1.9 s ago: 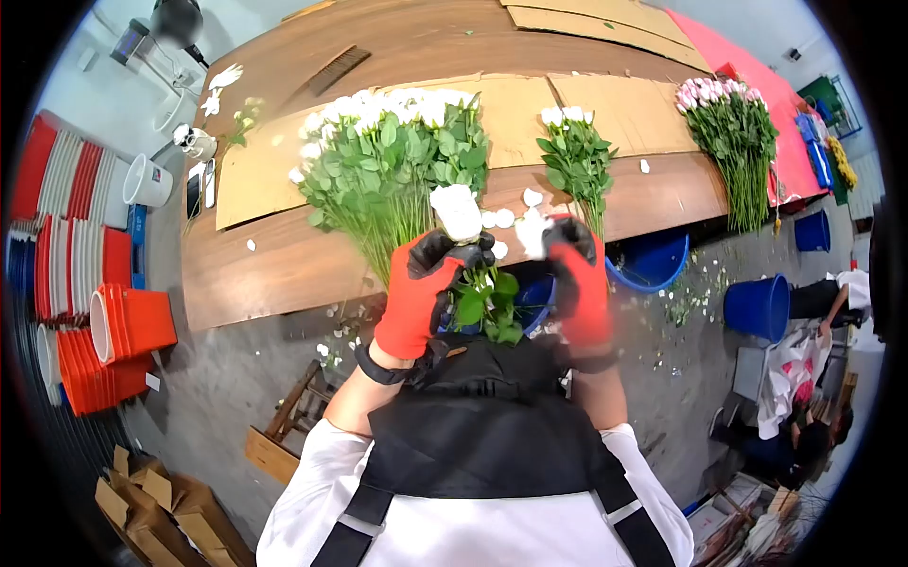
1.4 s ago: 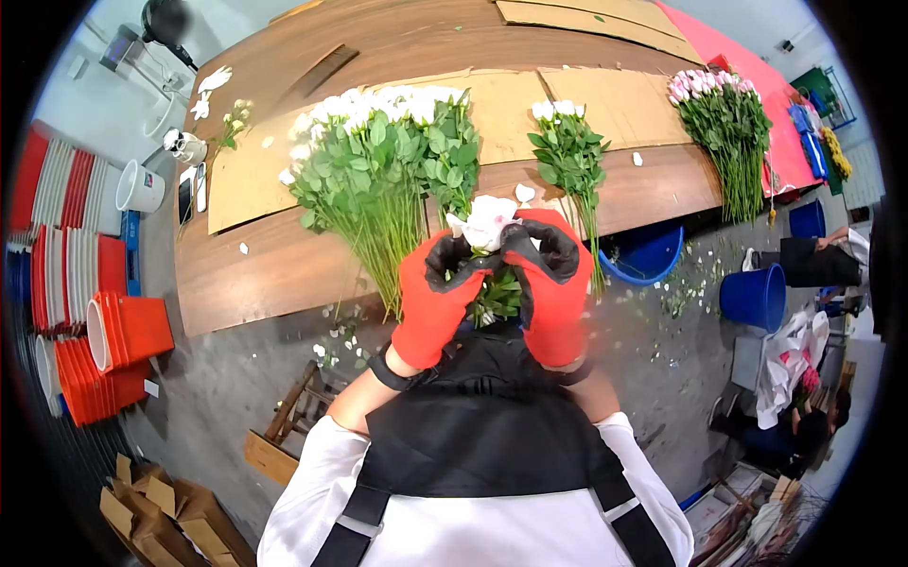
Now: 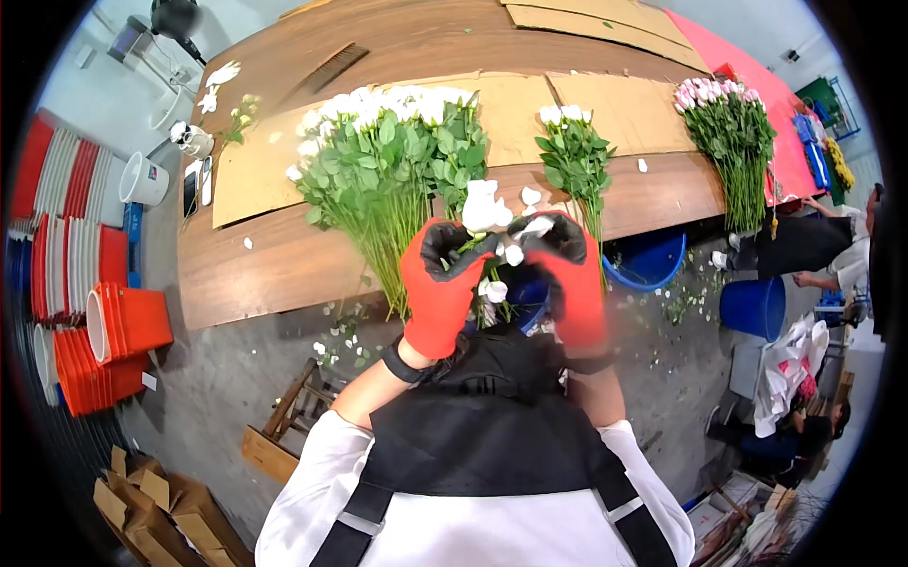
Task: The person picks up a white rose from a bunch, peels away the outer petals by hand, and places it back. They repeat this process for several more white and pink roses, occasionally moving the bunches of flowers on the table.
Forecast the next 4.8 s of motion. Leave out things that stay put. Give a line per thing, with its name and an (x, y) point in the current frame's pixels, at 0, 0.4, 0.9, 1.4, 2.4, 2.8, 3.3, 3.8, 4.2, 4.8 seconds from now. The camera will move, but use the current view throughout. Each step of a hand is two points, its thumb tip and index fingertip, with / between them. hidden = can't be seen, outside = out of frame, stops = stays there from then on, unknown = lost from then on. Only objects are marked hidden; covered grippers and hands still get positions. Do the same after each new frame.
white rose with leafy stem: (478, 220) (499, 227) (499, 224) (475, 215) (484, 239) (498, 247) (502, 249) (397, 218) (571, 157) hidden
left hand: (489, 249)/(466, 236) (489, 259)/(476, 242) (497, 256)/(479, 235) (476, 244)/(461, 222) (478, 255)/(488, 242) (488, 266)/(501, 253) (486, 267)/(496, 248) (367, 185)/(382, 169) (415, 210)/(422, 195) (403, 244)/(407, 231)
right hand: (530, 239)/(532, 217) (500, 256)/(517, 226) (526, 240)/(536, 220) (517, 258)/(530, 223) (506, 256)/(502, 223) (525, 248)/(514, 226) (534, 242)/(524, 224) (510, 317)/(496, 267) (589, 239)/(590, 217) (479, 243)/(490, 225)

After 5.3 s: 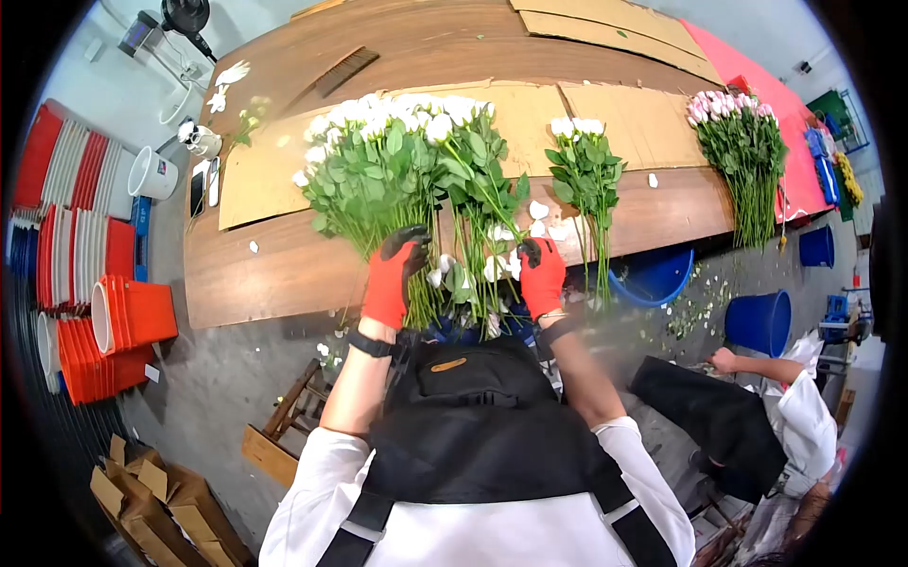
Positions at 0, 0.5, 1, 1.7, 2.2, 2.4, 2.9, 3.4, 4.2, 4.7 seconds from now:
pale pink-white rose with leafy stem: (478, 184) (413, 206) (452, 230) (468, 240) (477, 255) (481, 259) (461, 245) (454, 250) (460, 243) (460, 238)
left hand: (414, 242)/(420, 229) (385, 190)/(398, 178) (447, 253)/(448, 226) (464, 270)/(470, 246) (466, 285)/(480, 259) (464, 290)/(474, 267) (459, 274)/(441, 250) (461, 273)/(451, 252) (464, 276)/(456, 250) (465, 268)/(443, 236)
right hand: (524, 252)/(531, 241) (507, 302)/(511, 285) (523, 275)/(527, 237) (536, 251)/(541, 217) (512, 253)/(512, 238) (522, 251)/(522, 229) (467, 279)/(490, 235) (507, 246)/(505, 224) (494, 247)/(491, 233) (482, 270)/(496, 229)

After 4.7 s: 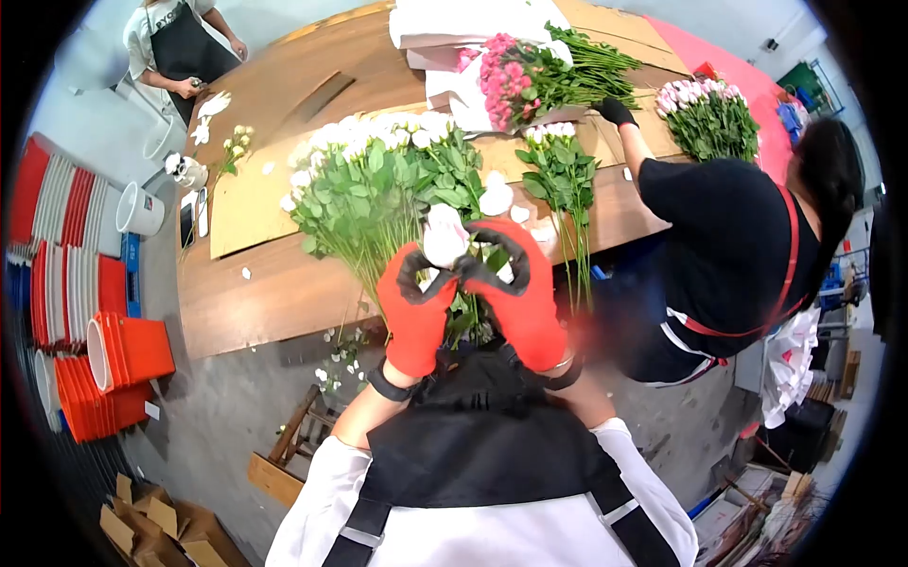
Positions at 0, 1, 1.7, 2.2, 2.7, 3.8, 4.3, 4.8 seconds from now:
pale pink-white rose with leafy stem: (445, 247) (454, 244) (464, 261) (467, 280) (470, 268) (463, 244) (466, 247) (417, 243)
left hand: (453, 275)/(430, 247) (455, 268)/(438, 253) (467, 292)/(453, 266) (462, 292)/(451, 272) (470, 292)/(464, 269) (464, 269)/(451, 242) (468, 272)/(453, 255) (403, 236)/(403, 219)
right hand: (470, 275)/(479, 234) (491, 269)/(499, 228) (511, 264)/(508, 240) (476, 296)/(494, 259) (507, 277)/(506, 263) (525, 256)/(519, 225) (478, 265)/(494, 239) (510, 285)/(515, 263)

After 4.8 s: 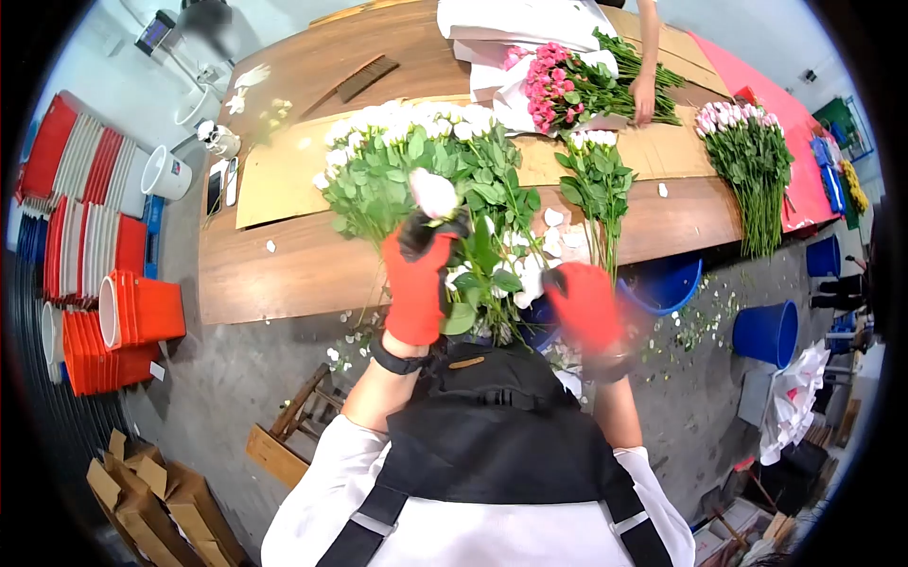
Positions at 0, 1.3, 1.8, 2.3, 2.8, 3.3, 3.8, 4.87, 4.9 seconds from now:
white rose with leafy stem: hidden hidden (477, 161) (462, 215) (504, 247) (506, 245) (508, 243) (491, 234) (493, 235)
left hand: (444, 224)/(445, 208) (431, 267)/(433, 250) (429, 202)/(432, 188) (453, 226)/(458, 213) (493, 278)/(488, 247) (497, 274)/(495, 252) (502, 272)/(505, 272) (492, 261)/(477, 245) (494, 263)/(477, 246)
right hand: (543, 288)/(550, 266) (539, 269)/(547, 251) (550, 284)/(557, 263) (557, 291)/(562, 264) (528, 261)/(540, 239) (560, 274)/(570, 238) (526, 279)/(543, 261) (577, 266)/(557, 241) (570, 265)/(557, 239)

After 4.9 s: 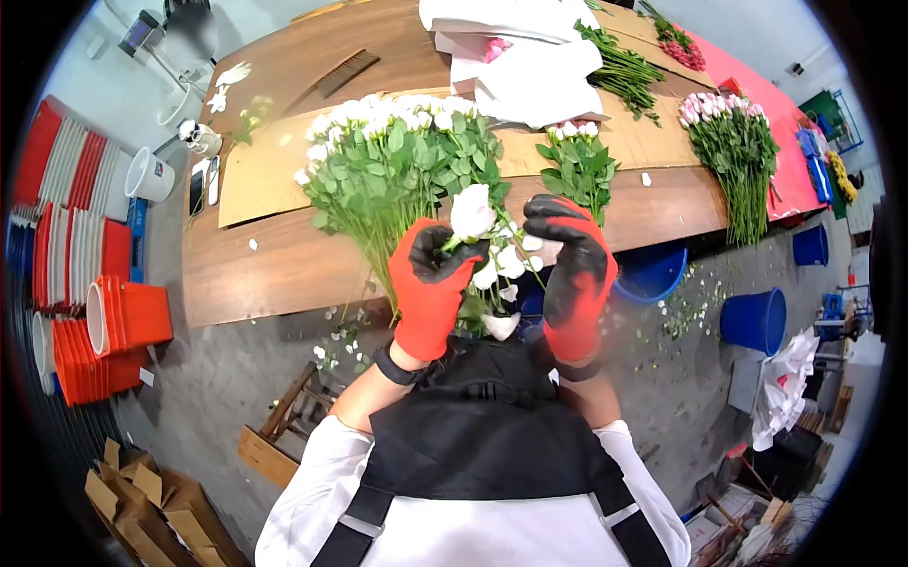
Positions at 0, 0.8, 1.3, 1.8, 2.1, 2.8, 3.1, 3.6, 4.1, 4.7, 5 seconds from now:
white rose with leafy stem: (471, 224) (477, 229) (484, 231) (420, 225) (439, 192) hidden hidden hidden hidden hidden hidden
pale pink rose with leafy stem: hidden hidden hidden hidden hidden hidden hidden (417, 226) (442, 221) (496, 246) (499, 245)
left hand: (473, 252)/(456, 236) (473, 257)/(464, 231) (479, 263)/(478, 245) (385, 207)/(396, 199) (378, 191)/(388, 173) (415, 237)/(418, 221) (407, 238)/(410, 223) (367, 209)/(375, 192) (431, 242)/(426, 217) (479, 278)/(468, 241) (482, 279)/(487, 258)
right hand: (550, 252)/(536, 226) (509, 301)/(520, 271) (506, 247)/(524, 222) (524, 297)/(522, 268) (537, 289)/(535, 257) (521, 260)/(530, 242) (521, 247)/(532, 237) (532, 303)/(539, 290) (531, 275)/(546, 231) (515, 272)/(530, 227) (538, 256)/(540, 233)

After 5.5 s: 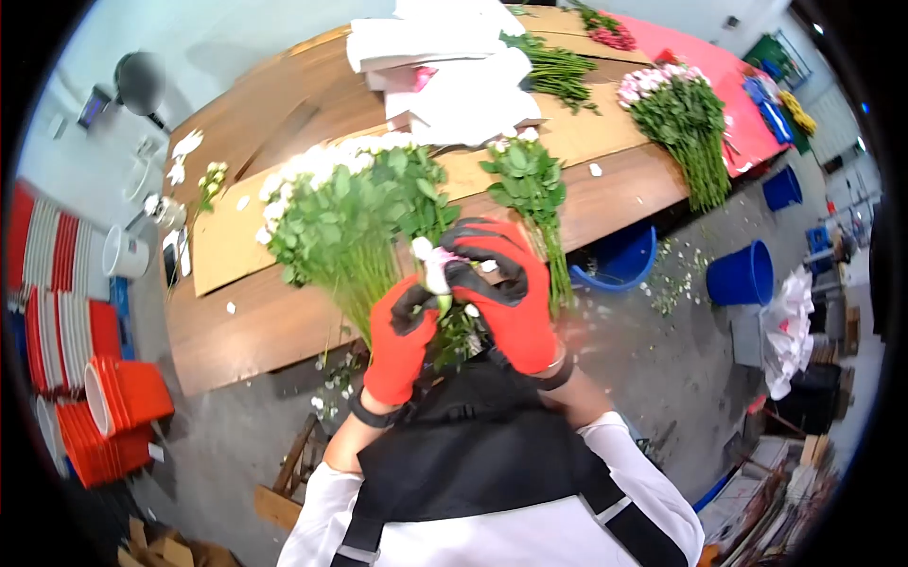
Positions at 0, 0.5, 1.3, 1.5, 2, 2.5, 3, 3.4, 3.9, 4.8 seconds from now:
pale pink rose with leafy stem: (438, 278) (424, 270) (433, 281) (435, 277) (421, 273) (423, 270) (427, 273) (410, 263) (411, 229) hidden
left hand: (431, 312)/(420, 279) (417, 301)/(413, 278) (439, 307)/(427, 289) (438, 307)/(436, 289) (429, 299)/(407, 269) (427, 303)/(418, 276) (428, 303)/(425, 288) (403, 281)/(410, 267) (351, 262)/(358, 244) (360, 316)/(362, 301)
right hand: (451, 281)/(457, 247) (521, 255)/(507, 235) (445, 286)/(453, 261) (460, 274)/(463, 253) (465, 292)/(469, 265) (474, 278)/(470, 259) (448, 283)/(452, 259) (494, 250)/(490, 240) (511, 294)/(507, 266) (460, 282)/(465, 271)

